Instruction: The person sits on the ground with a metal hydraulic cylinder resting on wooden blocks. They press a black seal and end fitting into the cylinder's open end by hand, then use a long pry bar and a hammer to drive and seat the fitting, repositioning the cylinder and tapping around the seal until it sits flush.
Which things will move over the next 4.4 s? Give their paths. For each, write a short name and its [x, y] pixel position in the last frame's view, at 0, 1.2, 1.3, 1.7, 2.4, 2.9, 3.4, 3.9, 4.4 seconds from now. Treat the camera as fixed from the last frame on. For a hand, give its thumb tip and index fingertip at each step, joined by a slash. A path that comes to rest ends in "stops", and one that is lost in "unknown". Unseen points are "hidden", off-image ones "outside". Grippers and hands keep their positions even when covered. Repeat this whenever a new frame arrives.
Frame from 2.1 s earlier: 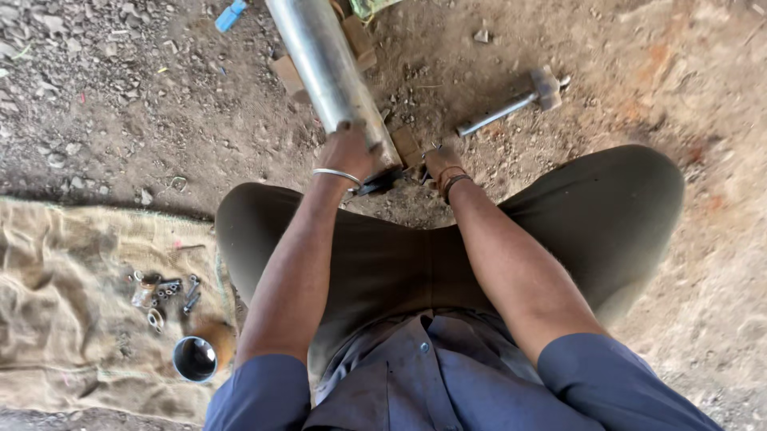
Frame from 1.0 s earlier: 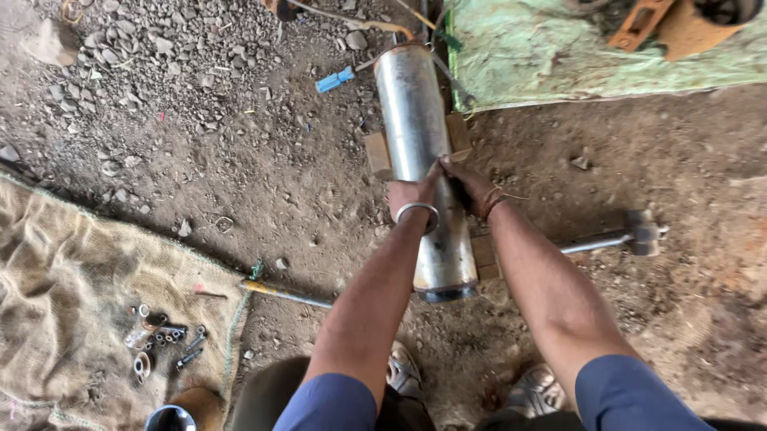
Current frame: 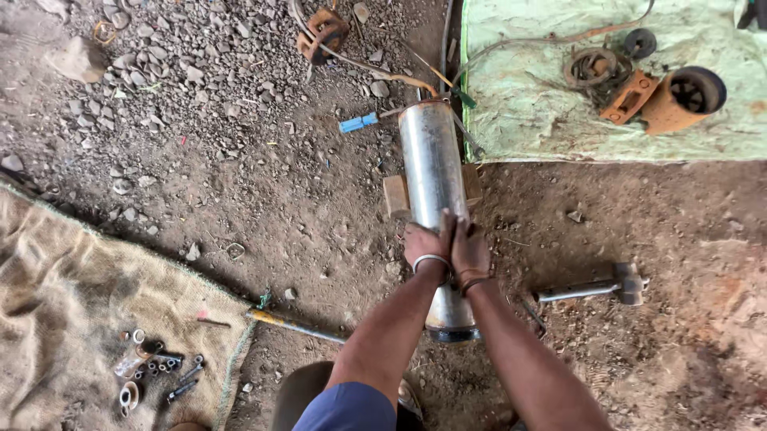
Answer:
steel cylinder with black end fitting: [439, 215] [442, 223] [442, 221] [439, 220] [426, 222] [421, 226] [428, 222] stops
blue-handled screwdriver: [369, 120] [362, 130] [362, 129] [362, 141] [377, 129] [365, 86] [341, 66] [333, 140] [357, 130]
left hand: [448, 214]/[421, 234] [377, 131]/[384, 123] [377, 130]/[383, 122] [376, 144]/[379, 137] [370, 139]/[378, 130] [396, 106]/[395, 102] [379, 90]/[374, 82] [347, 138]/[348, 134] [371, 132]/[379, 121]
right hand: [459, 217]/[467, 227] [413, 245]/[477, 219] [413, 243]/[477, 217] [414, 248]/[475, 223] [408, 247]/[469, 222] [435, 243]/[478, 209] [402, 279]/[449, 227] stops

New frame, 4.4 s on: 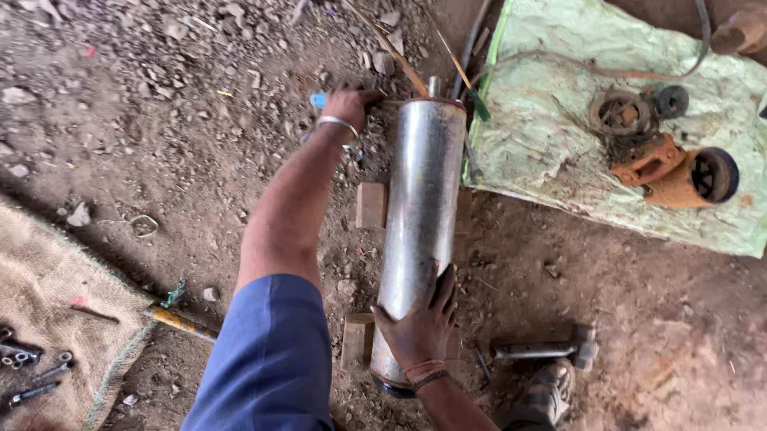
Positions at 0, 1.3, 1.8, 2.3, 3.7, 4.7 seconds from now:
steel cylinder with black end fitting: [419, 239] [419, 250] [380, 384] stops
blue-handled screwdriver: [357, 102] hidden hidden hidden [378, 395] [386, 383]
dark L-shaped hex key: [483, 365] hidden [465, 364] [484, 353] [415, 403] [417, 407]
right hand: [375, 306]/[441, 257] [427, 309]/[452, 265] [461, 361]/[484, 344] [475, 356]/[493, 354] [427, 417]/[430, 412] [419, 424]/[433, 425]

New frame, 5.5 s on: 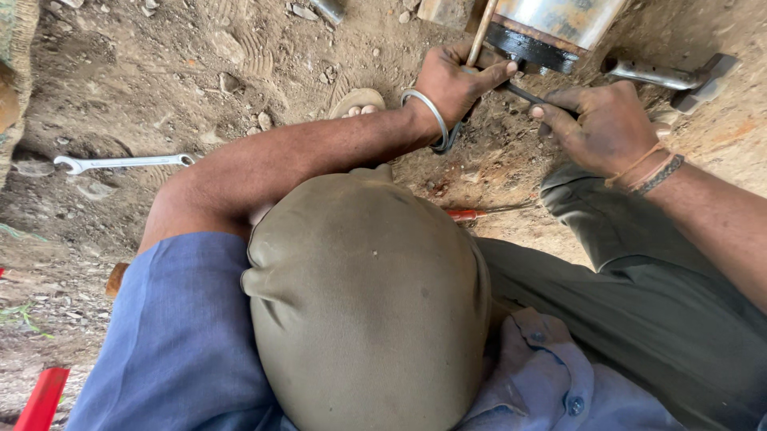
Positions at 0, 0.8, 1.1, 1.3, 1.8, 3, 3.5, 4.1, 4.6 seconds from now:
blue-handled screwdriver: [469, 69] [475, 69] [476, 74] [478, 73] [483, 65] [495, 61] outside hidden outside
dark L-shaped hex key: [530, 97] [536, 84] [535, 88] [542, 85] [543, 74] [550, 87] [546, 107] [439, 108] [425, 126]
left hand: [512, 71]/[503, 76] [517, 57]/[514, 76] [517, 63]/[513, 77] [520, 65]/[514, 82] [534, 56]/[527, 62] [541, 52]/[536, 67] outside unknown
right hand: [540, 113]/[547, 108] [540, 103]/[559, 99] [540, 108]/[558, 104] [547, 106]/[561, 97] [539, 91]/[543, 80] [549, 100]/[569, 91] [522, 117]/[524, 86] [460, 120]/[450, 121] [452, 135]/[450, 141]

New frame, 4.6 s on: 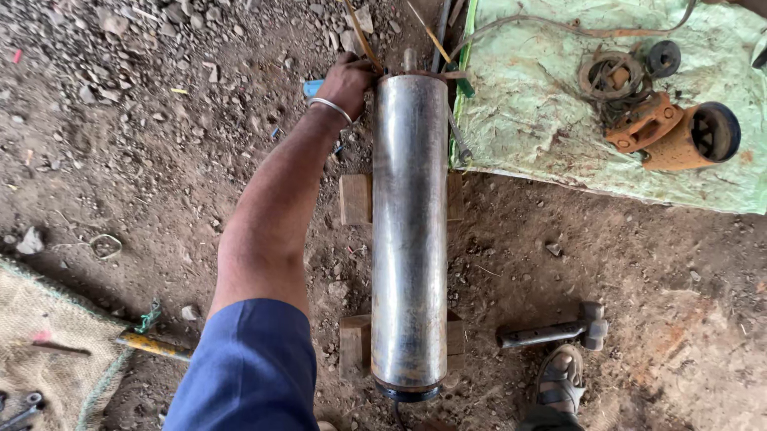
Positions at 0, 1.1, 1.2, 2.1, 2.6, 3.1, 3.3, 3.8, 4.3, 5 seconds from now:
steel cylinder with black end fitting: [410, 233] [413, 216] [412, 210] [397, 262] [398, 276] [396, 275] [395, 284] [393, 272] [389, 276] [383, 255]
dark L-shaped hex key: [398, 415] outside outside [368, 430] outside outside outside outside [391, 429] [374, 407]
left hand: [361, 77]/[382, 75] [461, 296]/[470, 269] [459, 295]/[455, 275] [428, 294]/[434, 272] [426, 292]/[433, 270] [427, 291]/[433, 271] [424, 291]/[426, 274] [420, 290]/[431, 274] [418, 291]/[430, 273] [410, 283]/[425, 270]
right hand: [424, 418]/[425, 424] outside outside [381, 417]/outside [444, 428]/[406, 428] outside/[384, 426] outside outside outside outside

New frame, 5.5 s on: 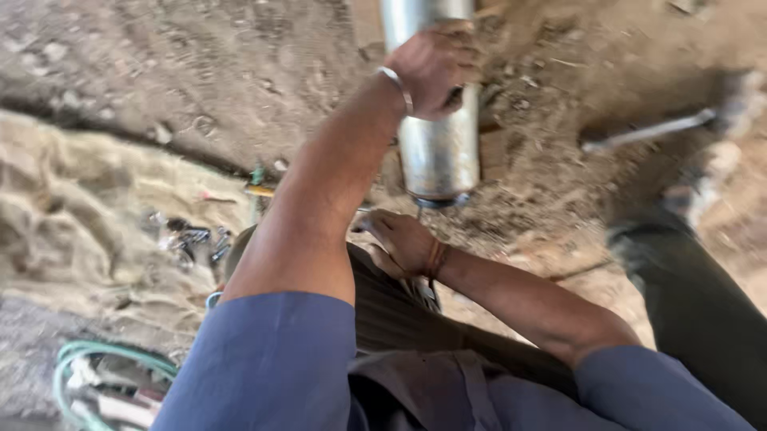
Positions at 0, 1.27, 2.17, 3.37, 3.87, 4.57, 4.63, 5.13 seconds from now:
steel cylinder with black end fitting: [433, 84] [408, 7] outside [421, 47] [425, 47] [423, 55] [421, 57] [427, 50]
dark L-shaped hex key: [418, 215] hidden hidden [435, 175] [442, 169] stops
left hand: [457, 95]/[471, 74] [366, 65]/[361, 43] [145, 149]/[142, 136] [439, 185]/[443, 184] [452, 178]/[450, 174] [454, 167]/[446, 164] [456, 163]/[446, 160] [459, 168]/[444, 170]
right hand: [374, 254]/[359, 229] [441, 101]/[442, 62] [427, 76]/[410, 39] [418, 104]/[406, 87] [418, 114]/[409, 85] [415, 127]/[407, 94] [415, 129]/[406, 96] [418, 119]/[410, 87]

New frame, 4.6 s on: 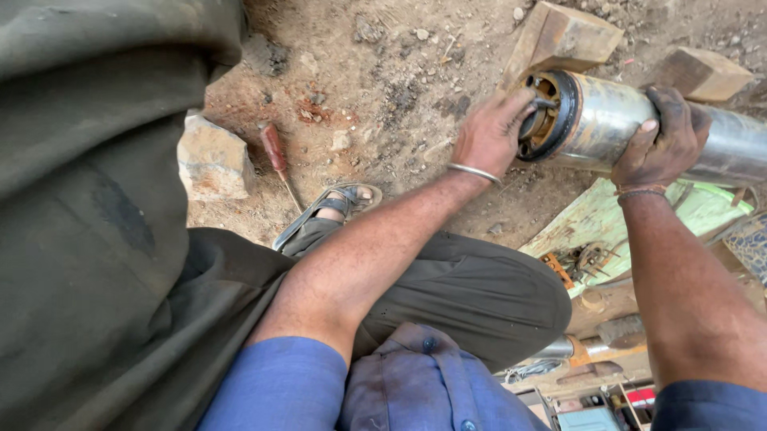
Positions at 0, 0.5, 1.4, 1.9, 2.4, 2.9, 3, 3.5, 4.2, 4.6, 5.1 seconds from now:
steel cylinder with black end fitting: [665, 134] [655, 133] [673, 142] [636, 146] [571, 149] [670, 169] stops
dark L-shaped hex key: [541, 104] [542, 106] [524, 107] [495, 92] [497, 83] [493, 81] [484, 95] [485, 90] [475, 91] [492, 79] [501, 66]
long metal pipe with yellow end: outside outside outside outside outside outside outside outside [478, 218] [505, 230] [515, 213]
left hand: [530, 113]/[537, 100] [525, 118]/[534, 98] [519, 109]/[505, 109] [502, 96]/[466, 119] [504, 83]/[466, 113] [499, 77]/[473, 103] [499, 78]/[477, 103] [495, 75]/[472, 98] [504, 52]/[498, 55] [523, 51]/[510, 60] [516, 57]/[500, 57]
right hand: [648, 122]/[648, 98] [645, 124]/[644, 100] [647, 128]/[648, 103] [642, 132]/[644, 109] [560, 171]/[569, 160] [523, 133]/[517, 122] [575, 16]/[580, 8] outside [404, 220]/[410, 200] [416, 207]/[427, 183] [418, 180]/[419, 166]

